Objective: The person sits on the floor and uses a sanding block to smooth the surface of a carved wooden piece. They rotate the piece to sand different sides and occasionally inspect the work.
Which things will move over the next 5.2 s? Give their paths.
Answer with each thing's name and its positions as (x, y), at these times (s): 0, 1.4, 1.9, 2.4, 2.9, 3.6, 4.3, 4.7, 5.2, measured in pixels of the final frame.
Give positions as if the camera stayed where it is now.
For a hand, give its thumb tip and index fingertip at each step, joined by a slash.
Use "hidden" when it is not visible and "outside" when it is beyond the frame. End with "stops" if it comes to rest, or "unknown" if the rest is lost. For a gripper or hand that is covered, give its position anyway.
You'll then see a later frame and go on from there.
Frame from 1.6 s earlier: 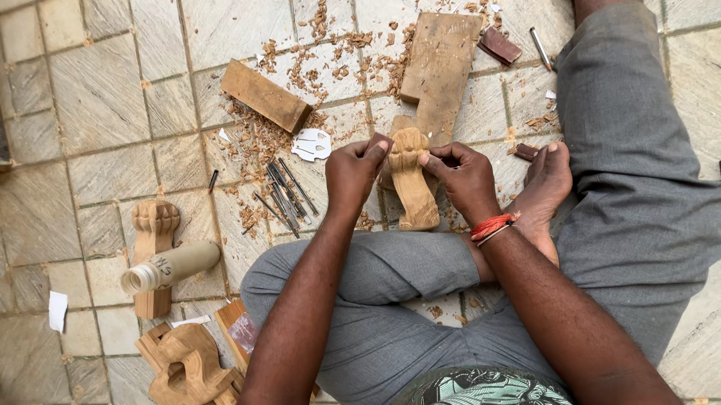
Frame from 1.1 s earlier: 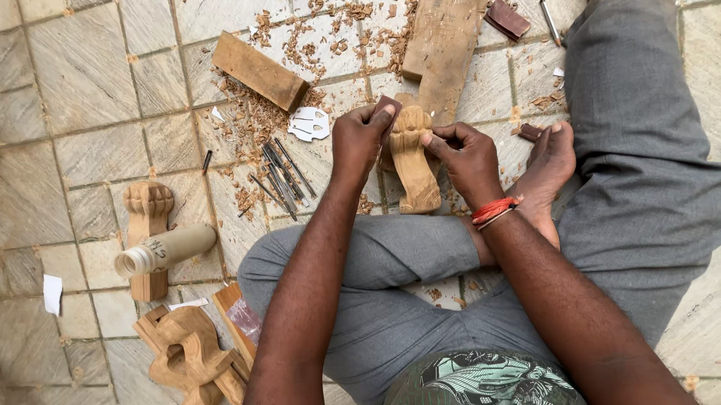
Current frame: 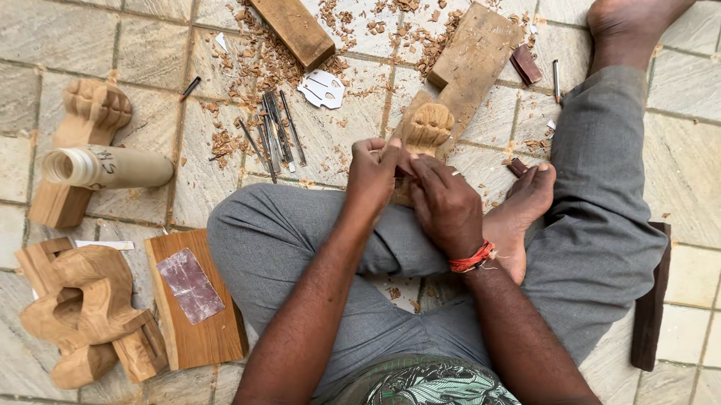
carved wooden lion-paw leg: (419, 146) (428, 155) (435, 151) (428, 150) (429, 150) (429, 150) (429, 150) (429, 151) (420, 144)
folded maroon sandpaper block: (406, 164) (418, 164) (422, 169) (427, 190) (437, 160) (433, 153) (414, 154) (422, 173) (427, 158)
left hand: (393, 147)/(383, 147) (389, 172)/(400, 165) (421, 174)/(400, 182) (420, 179)/(405, 189) (428, 167)/(414, 163) (414, 168)/(402, 160) (416, 158)/(400, 163) (427, 176)/(402, 167) (431, 169)/(405, 163)
right hand: (415, 183)/(416, 157) (443, 187)/(424, 169) (448, 186)/(422, 167) (458, 204)/(442, 184) (432, 165)/(451, 153) (442, 166)/(449, 144) (515, 158)/(519, 148) (462, 158)/(457, 153) (451, 153)/(447, 159)

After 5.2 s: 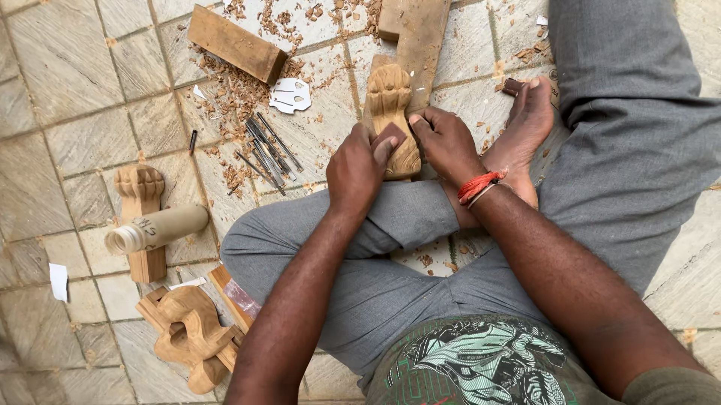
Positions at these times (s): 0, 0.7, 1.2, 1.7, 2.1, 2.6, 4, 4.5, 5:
carved wooden lion-paw leg: (392, 121) (393, 124) (390, 121) (386, 126) (385, 123) (380, 120) (366, 140) stops
folded maroon sandpaper block: (389, 138) (390, 147) (388, 136) (384, 144) (385, 139) (380, 118) (395, 141) (398, 141) (400, 148)
left hand: (395, 149)/(370, 151) (397, 151)/(368, 151) (398, 142)/(373, 143) (394, 145)/(368, 133) (393, 140)/(367, 129) (391, 129)/(364, 119) (381, 147)/(377, 148) (385, 158)/(384, 154) (382, 152)/(381, 151)
right hand: (414, 125)/(416, 130) (405, 134)/(416, 133) (399, 136)/(408, 132) (391, 136)/(402, 132) (388, 131)/(403, 129) (389, 124)/(406, 126) (403, 140)/(415, 137) stops

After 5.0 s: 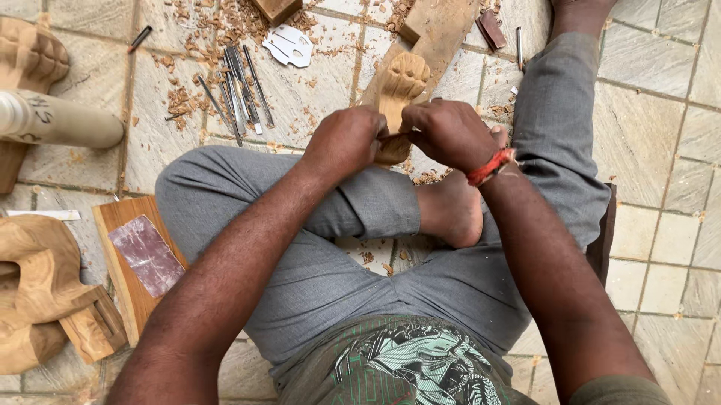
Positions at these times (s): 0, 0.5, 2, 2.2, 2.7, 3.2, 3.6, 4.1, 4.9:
carved wooden lion-paw leg: (397, 106) (397, 106) (381, 113) (386, 103) (385, 101) (379, 78) (382, 80) (389, 70) (391, 68)
folded maroon sandpaper block: (394, 135) (394, 102) (461, 122) (458, 119) (406, 112) (404, 86) (404, 97) (404, 89) (395, 77)
left hand: (375, 133)/(375, 131) (371, 109)/(378, 105) (374, 150)/(335, 121) (364, 138)/(334, 93) (364, 113)/(363, 48) (353, 36)/(341, 44) (351, 33)/(336, 38) (355, 26)/(339, 29) (360, 25)/(347, 28)
right hand: (403, 124)/(409, 123) (405, 110)/(414, 112) (471, 123)/(456, 118) (454, 131)/(449, 125) (404, 133)/(414, 115) (403, 116)/(410, 78) (403, 110)/(410, 82) (410, 104)/(417, 75) (402, 102)/(403, 83)

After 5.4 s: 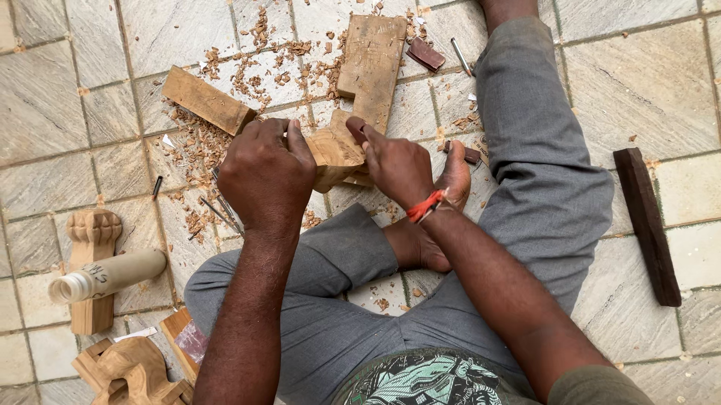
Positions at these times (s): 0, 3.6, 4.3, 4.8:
carved wooden lion-paw leg: (322, 153) hidden hidden (329, 118)
folded maroon sandpaper block: (357, 130) (393, 110) (401, 121) (366, 112)
right hand: (368, 152)/(368, 134) (410, 112)/(400, 101) (411, 126)/(407, 112) (373, 135)/(372, 110)

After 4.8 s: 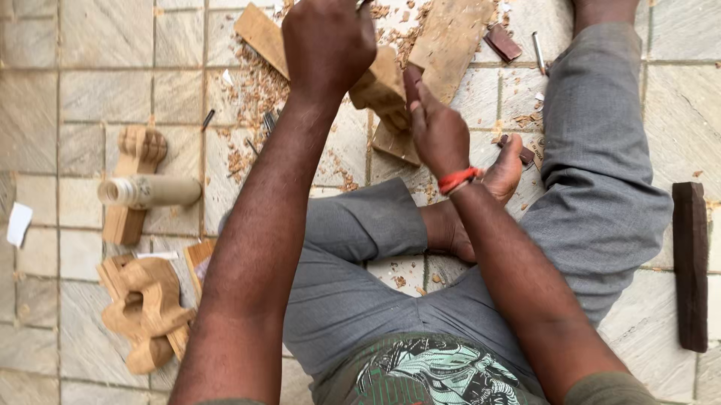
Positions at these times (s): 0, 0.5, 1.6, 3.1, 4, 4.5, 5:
carved wooden lion-paw leg: (375, 81) (374, 83) (376, 72) (439, 160) (399, 157) (349, 121) (340, 101)
folded maroon sandpaper block: (412, 85) (410, 106) (402, 63) (459, 103) (424, 130) (418, 134) (403, 111)
left hand: (362, 4)/(357, 2) outside/(358, 2) (357, 0)/(361, 1) (510, 214)/(533, 180) (432, 208)/(434, 172) (337, 100)/(300, 70) (292, 78)/(295, 64)
right hand: (414, 111)/(418, 86) (416, 121)/(416, 88) (408, 76)/(412, 48) (467, 110)/(462, 91) (438, 146)/(430, 124) (424, 142)/(426, 119) (408, 125)/(410, 105)

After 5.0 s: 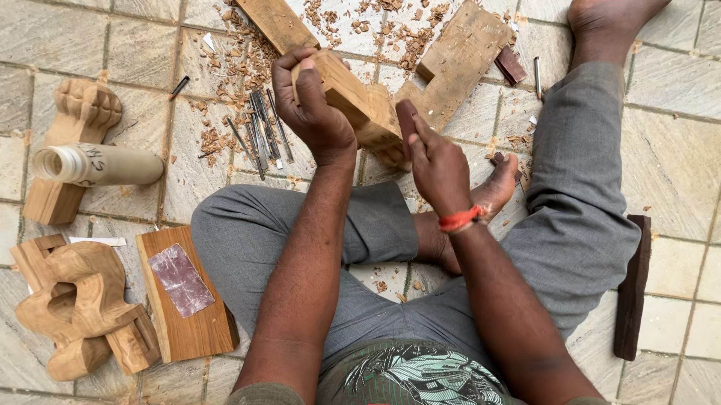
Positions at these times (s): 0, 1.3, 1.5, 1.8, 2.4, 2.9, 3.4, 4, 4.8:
carved wooden lion-paw leg: (356, 108) (369, 133) (362, 132) (361, 126) (369, 129) (364, 98) (371, 117) (365, 123) (345, 120)
folded maroon sandpaper block: (407, 125) (451, 152) (459, 157) (404, 128) (406, 143) (472, 140) (458, 143) (458, 147) hidden
left hand: (308, 74)/(311, 58) (310, 98)/(316, 83) (295, 96)/(303, 82) (306, 95)/(314, 79) (311, 96)/(316, 75) (301, 11)/(316, 1) (370, 73)/(345, 50) (370, 79)/(345, 59) (311, 78)/(303, 71)
right hand: (412, 141)/(414, 120) (575, 79)/(576, 57) (466, 167)/(468, 144) (415, 148)/(418, 127) (417, 155)/(419, 149) (475, 158)/(484, 143) (463, 152)/(459, 144) (447, 145)/(452, 139) (465, 149)/(456, 132)

